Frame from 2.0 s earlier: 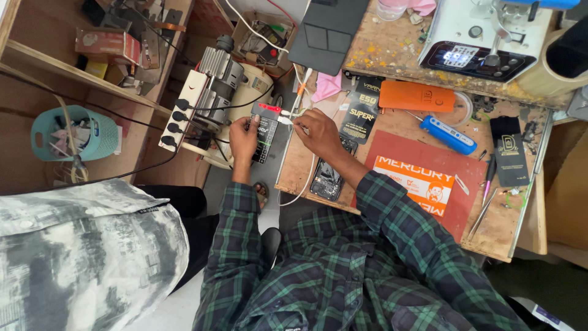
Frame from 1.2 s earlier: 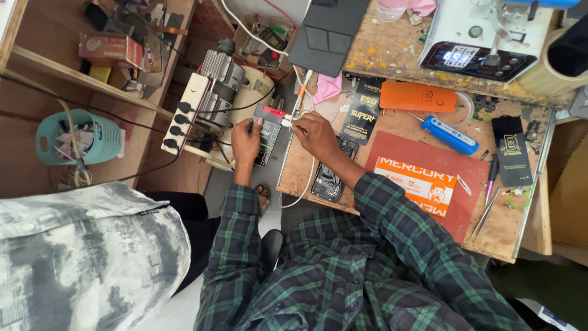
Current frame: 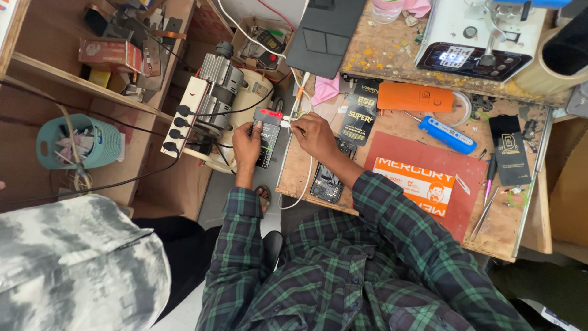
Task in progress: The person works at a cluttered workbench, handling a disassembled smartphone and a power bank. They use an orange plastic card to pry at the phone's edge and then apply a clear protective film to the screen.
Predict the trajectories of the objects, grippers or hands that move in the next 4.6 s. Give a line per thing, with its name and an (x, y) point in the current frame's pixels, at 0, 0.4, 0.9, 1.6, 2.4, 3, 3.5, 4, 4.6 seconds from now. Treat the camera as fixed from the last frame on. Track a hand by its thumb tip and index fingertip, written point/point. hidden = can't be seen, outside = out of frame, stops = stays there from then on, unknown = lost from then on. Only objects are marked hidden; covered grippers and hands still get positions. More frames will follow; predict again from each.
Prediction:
black KOOCU power bank / tester: (267, 137) (266, 138) (266, 137) (265, 138) (267, 136) (250, 133) (245, 140) (196, 152) (258, 148)
white charging cable: (307, 183) (307, 183) (307, 183) (307, 182) (309, 181) (264, 172) (267, 178) hidden hidden
white charging cable: (292, 68) (292, 68) (292, 68) (292, 68) (292, 68) (292, 68) (292, 68) (282, 69) (250, 39)
left hand: (260, 122)/(257, 125) (260, 123)/(256, 125) (260, 122)/(257, 126) (257, 122)/(256, 131) (259, 120)/(257, 128) (242, 116)/(238, 125) (233, 125)/(231, 129) (185, 139)/(190, 144) (252, 149)/(247, 136)
right hand: (292, 128)/(294, 126) (292, 128)/(293, 126) (292, 127)/(292, 126) (292, 130)/(293, 128) (294, 132)/(294, 131) (272, 173)/(267, 165) (271, 149)/(269, 139) (286, 137)/(286, 138) (317, 124)/(313, 103)

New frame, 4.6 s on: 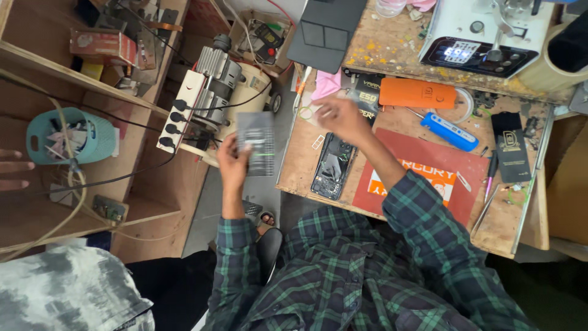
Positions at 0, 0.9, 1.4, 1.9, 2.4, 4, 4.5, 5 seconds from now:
black KOOCU power bank / tester: (256, 144) (375, 77) (379, 59) (384, 56) stops
white cable with orange tape: (301, 86) (307, 76) (277, 92) (245, 151) (198, 238) hidden hidden hidden
black tablet: (327, 33) (327, 33) (327, 33) (333, 23) (328, 2) (300, 182) (296, 183) (288, 181)
left hand: (251, 145)/(245, 132) (308, 73)/(306, 72) (281, 83)/(278, 81) (208, 137)/(203, 129) (240, 169)/(226, 159) (290, 184)/(280, 172) (286, 185)/(276, 171) (279, 185)/(267, 170)
right hand: (316, 119)/(313, 99) (372, 108)/(395, 53) (374, 93)/(405, 54) (330, 87)/(333, 54) (327, 41)/(320, 16) unknown

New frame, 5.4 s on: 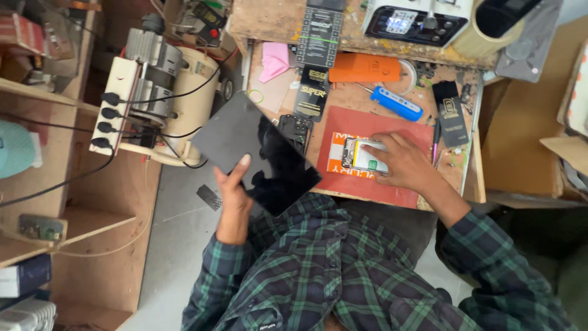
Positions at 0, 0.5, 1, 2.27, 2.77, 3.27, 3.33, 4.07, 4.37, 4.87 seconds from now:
black tablet: (256, 154) (334, 123) outside outside outside outside hidden hidden hidden hidden
smartphone with exposed battery and black screen: (369, 155) (373, 157) (377, 158) (377, 158) (377, 158) (377, 158) (377, 158) (376, 157) (377, 160) (400, 187)
left hand: (247, 161)/(227, 146) (318, 137)/(301, 110) (303, 162)/(311, 152) (274, 171)/(278, 163) (281, 173)/(286, 164) (283, 173)/(287, 165) (281, 172)/(284, 164) (320, 181)/(326, 174) (349, 183)/(350, 161) (382, 186)/(407, 150)
right hand: (380, 173)/(367, 144) (374, 173)/(381, 147) (563, 7)/outside outside unknown

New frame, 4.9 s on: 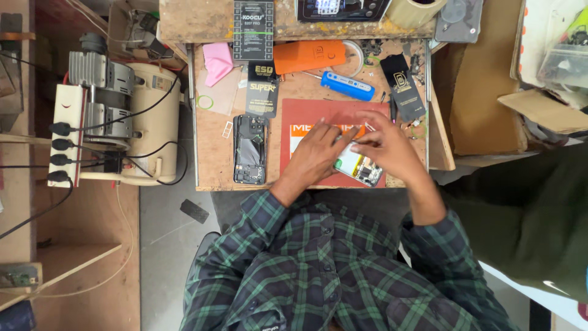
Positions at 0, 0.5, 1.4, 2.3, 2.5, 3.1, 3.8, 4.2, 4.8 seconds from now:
smartphone with exposed battery and black screen: (353, 163) (316, 132) (310, 123) (306, 123) (306, 126) (306, 135) (307, 132) (305, 125) (306, 122)
orange plastic card: (310, 55) (310, 55) (303, 50) (404, 108) (406, 100) (387, 117) (370, 142) (365, 147) (385, 124)
left hand: (339, 165)/(353, 125) (313, 136)/(328, 125) (287, 116)/(328, 110) (279, 123)/(312, 109) (280, 128)/(309, 114) (282, 140)/(305, 124) (285, 137)/(307, 120) (288, 131)/(313, 113) (291, 131)/(316, 112)
right hand: (355, 146)/(359, 115) (359, 132)/(363, 118) (341, 50)/(333, 40) (353, 127)/(359, 119) (348, 114)/(353, 106) (321, 108)/(326, 104) stops

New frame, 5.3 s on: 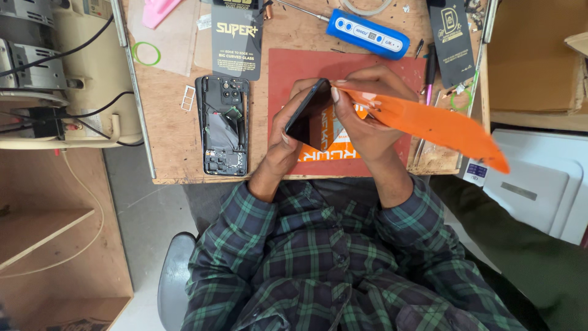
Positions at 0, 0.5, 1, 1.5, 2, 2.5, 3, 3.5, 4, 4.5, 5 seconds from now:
orange plastic card: (424, 124) (417, 123) (416, 98) (406, 97) (398, 96) (436, 82) (444, 141) (377, 159) (360, 149) (359, 141) (358, 147)
left hand: (289, 138)/(326, 87) (287, 138)/(324, 89) (285, 138)/(323, 88) (282, 137)/(325, 93) (280, 131)/(321, 82) (264, 111)/(305, 80) (270, 102)/(329, 86) (272, 104)/(336, 93) (275, 106)/(336, 92) (275, 108)/(337, 93) (273, 109)/(341, 96)
right hand: (337, 88)/(342, 81) (339, 94)/(342, 87) (338, 101)/(347, 93) (343, 106)/(351, 99) (346, 108)/(356, 101) (357, 101)/(366, 92) (355, 80)/(363, 74) (349, 107)/(358, 91) (343, 107)/(353, 96) (346, 114)/(350, 99) (346, 114)/(351, 97)

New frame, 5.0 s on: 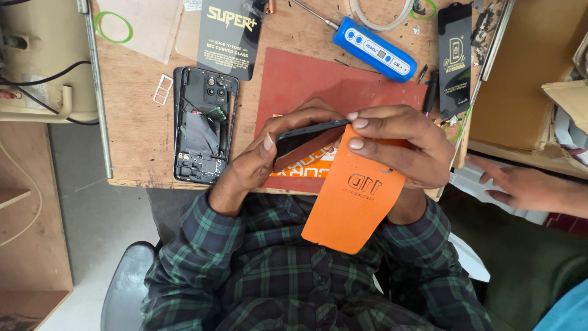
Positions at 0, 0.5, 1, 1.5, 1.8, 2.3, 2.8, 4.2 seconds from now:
smartphone with exposed battery and black screen: (308, 143) (308, 146) (307, 148) (323, 155) (318, 162) (328, 166) (334, 165) (326, 171)
orange plastic card: (356, 191) (362, 199) (371, 209) (378, 245) (383, 258) (497, 109) (464, 93) (335, 252)
left hand: (267, 141)/(343, 124) (268, 142)/(344, 132) (271, 144)/(341, 135) (286, 170)/(350, 134) (306, 198)/(344, 129) (361, 181)/(321, 132) (356, 164)/(318, 142) (364, 182)/(319, 147)
right hand: (348, 148)/(358, 132) (348, 152)/(360, 134) (354, 162)/(358, 140) (360, 169)/(369, 141) (362, 177)/(365, 147) (372, 156)/(386, 142) (381, 157)/(389, 150) (347, 187)/(353, 170)

